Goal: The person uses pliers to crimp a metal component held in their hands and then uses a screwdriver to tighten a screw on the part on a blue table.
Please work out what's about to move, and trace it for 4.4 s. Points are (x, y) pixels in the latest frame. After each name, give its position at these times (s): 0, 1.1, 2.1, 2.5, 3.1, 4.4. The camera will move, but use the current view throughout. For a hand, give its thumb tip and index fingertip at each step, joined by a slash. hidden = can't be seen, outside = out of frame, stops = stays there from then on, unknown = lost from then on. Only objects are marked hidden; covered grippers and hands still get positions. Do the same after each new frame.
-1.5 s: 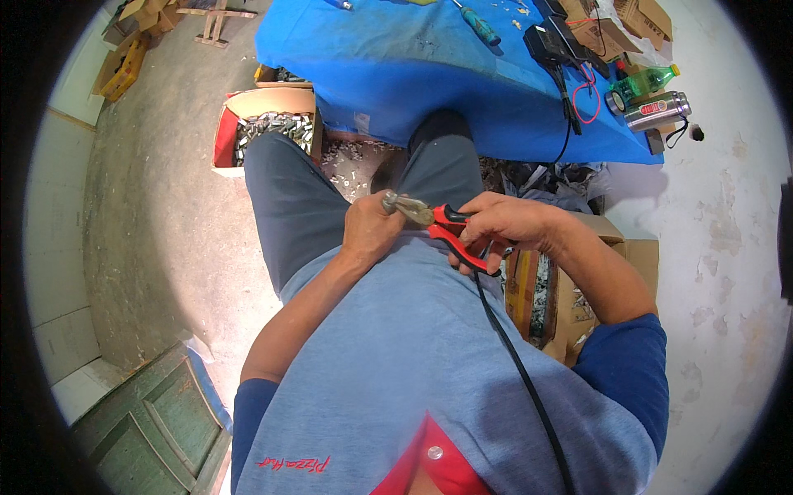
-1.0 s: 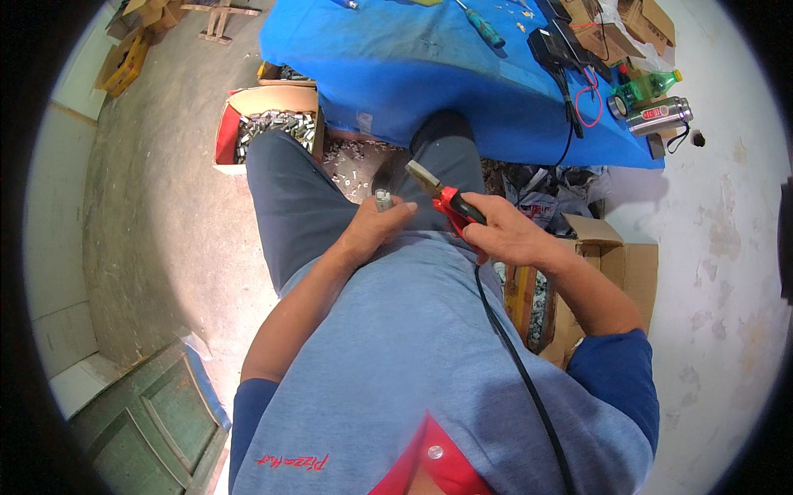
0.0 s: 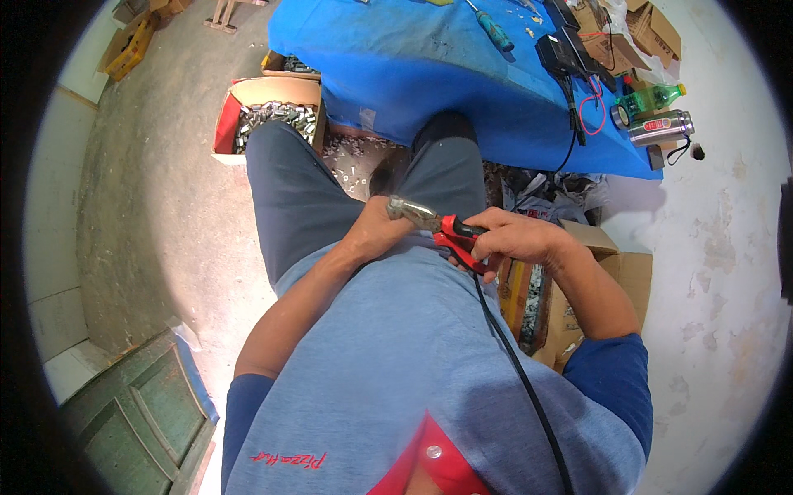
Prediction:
red and black pliers: (447, 230) (453, 227) (445, 228) (453, 200) (398, 183) (447, 208)
left hand: (420, 220)/(427, 220) (424, 223)/(425, 224) (411, 211)/(417, 207) (419, 210)/(408, 224) (428, 226)/(423, 223) (423, 208)/(408, 225)
right hand: (473, 257)/(458, 257) (482, 248)/(470, 254) (469, 245)/(456, 253) (466, 229)/(450, 220) (408, 212)/(392, 191) (453, 226)/(441, 215)

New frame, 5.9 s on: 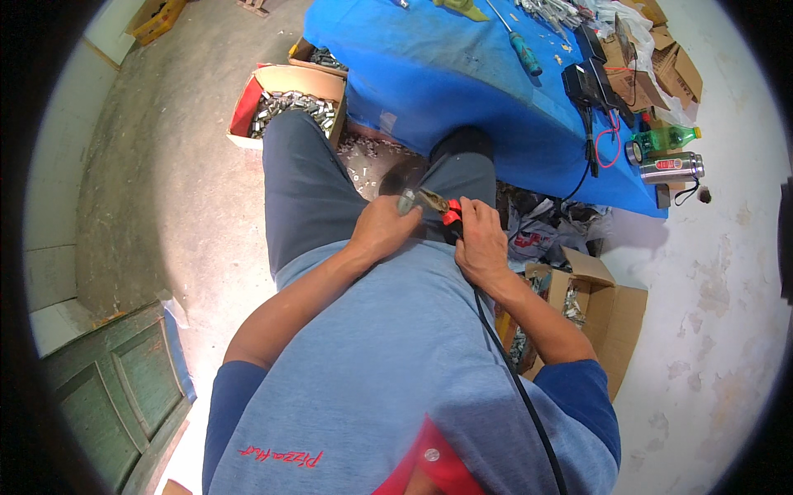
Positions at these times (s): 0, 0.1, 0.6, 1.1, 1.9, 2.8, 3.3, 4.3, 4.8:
red and black pliers: (452, 213) (453, 217) (450, 213) (448, 214) (443, 217) (436, 186) (434, 186) (445, 223) (444, 222)
small silver metal component: (405, 203) (404, 200) (405, 202) (402, 200) (405, 205) (413, 222) (416, 218) (398, 208) (401, 209)
left hand: (417, 208)/(406, 213) (416, 208)/(407, 212) (414, 209)/(405, 210) (415, 207)/(404, 210) (425, 210)/(402, 233) (425, 228)/(403, 244) (430, 229)/(413, 245) (417, 214)/(412, 228) (415, 214)/(413, 223)
right hand: (466, 237)/(465, 197) (468, 239)/(465, 200) (468, 231)/(465, 198) (465, 233)/(460, 207) (459, 245)/(443, 216) (419, 210)/(417, 200) (427, 214)/(421, 200) (455, 249)/(455, 209) (454, 248)/(456, 210)

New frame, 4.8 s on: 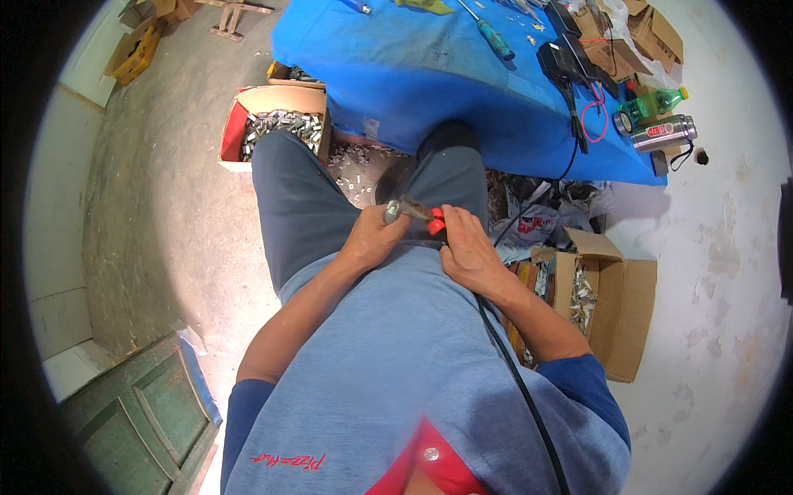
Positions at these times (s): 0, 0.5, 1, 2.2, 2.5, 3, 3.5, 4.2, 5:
right hand: (450, 245)/(447, 206) (452, 242)/(444, 219) (452, 246)/(445, 220) (447, 249)/(444, 228) (447, 247)/(441, 224) (441, 246)/(439, 228) (443, 244)/(438, 219) (443, 240)/(437, 213) (445, 232)/(434, 213)

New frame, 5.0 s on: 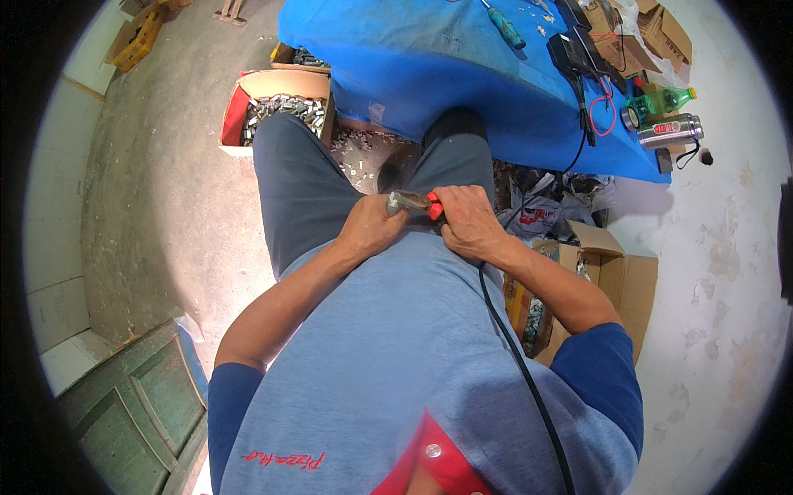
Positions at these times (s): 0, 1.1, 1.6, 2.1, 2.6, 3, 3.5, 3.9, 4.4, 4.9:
right hand: (450, 219)/(440, 200) (446, 220)/(435, 198) (444, 219)/(436, 202) (440, 218)/(427, 200) (427, 214)/(418, 196) (428, 217)/(420, 198) (426, 215)/(421, 200) (436, 217)/(423, 198) (436, 218)/(421, 197) (433, 219)/(424, 206)

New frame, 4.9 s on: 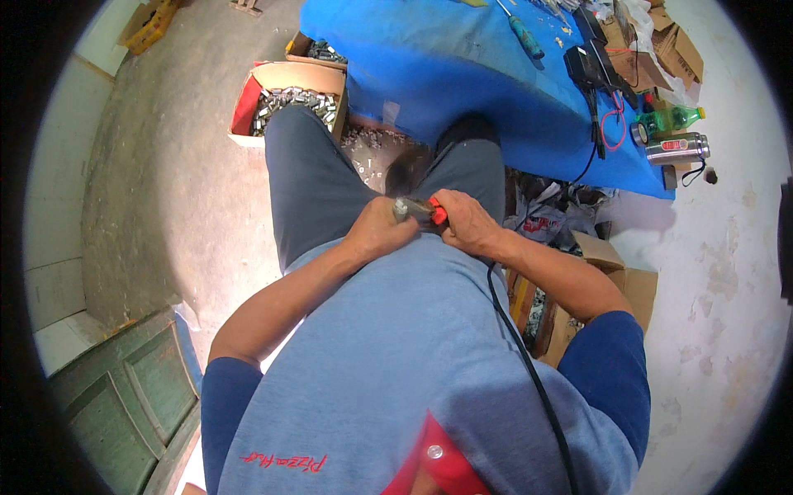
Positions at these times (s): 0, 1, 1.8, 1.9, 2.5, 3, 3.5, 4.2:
red and black pliers: (437, 210) (440, 212) (438, 211) (438, 211) (437, 216) (435, 212) (436, 214) (433, 190)
left hand: (411, 220)/(417, 219) (419, 218)/(422, 221) (420, 219)/(420, 226) (420, 221)/(420, 228) (420, 230)/(421, 233) (429, 228)/(426, 230) (426, 233)/(427, 232) (430, 226)/(418, 228)
right hand: (443, 222)/(435, 208) (453, 225)/(441, 203) (452, 223)/(436, 204) (450, 223)/(437, 205) (442, 222)/(434, 209) (441, 220)/(431, 205) (442, 220)/(432, 207) (419, 213)/(417, 202)

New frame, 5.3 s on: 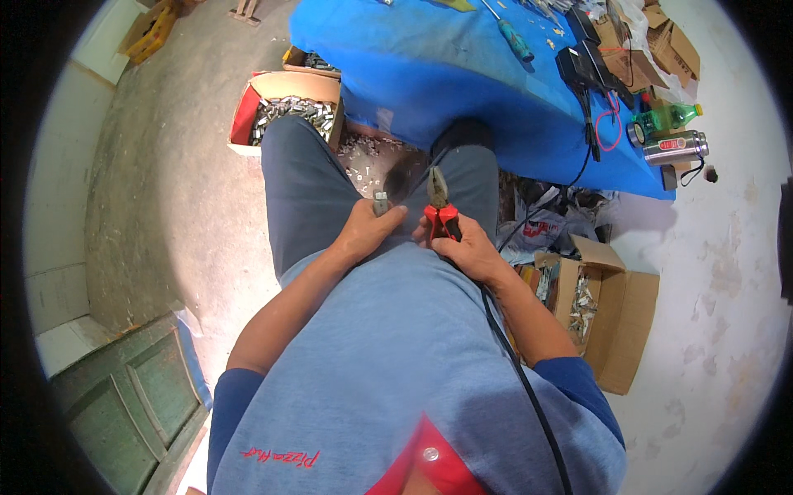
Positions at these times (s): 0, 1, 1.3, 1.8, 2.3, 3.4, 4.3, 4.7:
red and black pliers: (441, 217) (440, 198) (446, 200) (450, 201) (448, 196) (444, 219) (445, 204) (443, 202)
small silver metal component: (380, 203) (393, 199) (401, 202) (404, 202) (405, 202) (395, 203) (385, 196) (389, 197)
left hand: (405, 208)/(397, 225) (403, 206)/(398, 213) (406, 210)/(394, 218) (409, 214)/(392, 221) (411, 217)/(393, 223) (422, 209)/(422, 217) (409, 205)/(392, 221) (411, 209)/(399, 221)
right hand: (437, 243)/(424, 220) (462, 209)/(451, 174) (468, 207)/(461, 176) (471, 209)/(469, 195) (471, 202)/(469, 191) (460, 234)/(450, 245) (464, 233)/(448, 209) (462, 221)/(455, 178)

